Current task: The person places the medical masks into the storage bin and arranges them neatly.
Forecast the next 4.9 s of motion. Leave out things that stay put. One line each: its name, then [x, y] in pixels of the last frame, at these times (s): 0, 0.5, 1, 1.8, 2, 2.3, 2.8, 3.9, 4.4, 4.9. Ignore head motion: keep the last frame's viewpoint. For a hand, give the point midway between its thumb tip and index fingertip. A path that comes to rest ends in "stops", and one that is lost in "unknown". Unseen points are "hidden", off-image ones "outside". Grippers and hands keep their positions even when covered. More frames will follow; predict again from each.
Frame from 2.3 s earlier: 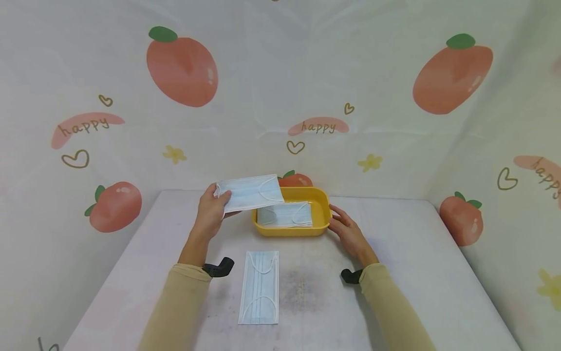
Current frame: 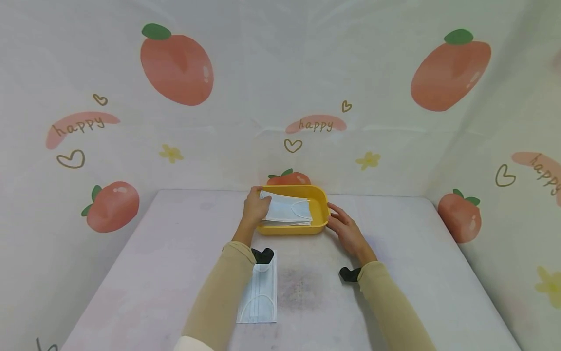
left hand: [263, 191] [261, 187] [261, 192] [254, 213] [249, 217] [245, 224] [244, 235] [247, 252] [244, 259] [244, 261]

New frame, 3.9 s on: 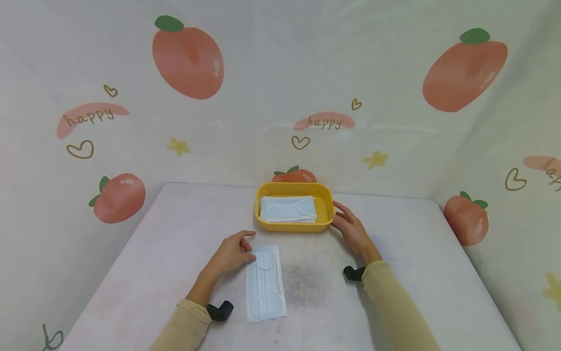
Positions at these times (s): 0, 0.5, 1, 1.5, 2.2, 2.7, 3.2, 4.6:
light blue medical mask: [266, 283] [265, 284] [260, 287] [267, 272] [277, 239] [279, 212] [283, 200] [291, 202]
left hand: [252, 248] [249, 255] [248, 257] [248, 243] [246, 226] [248, 207] [256, 199] [266, 200]

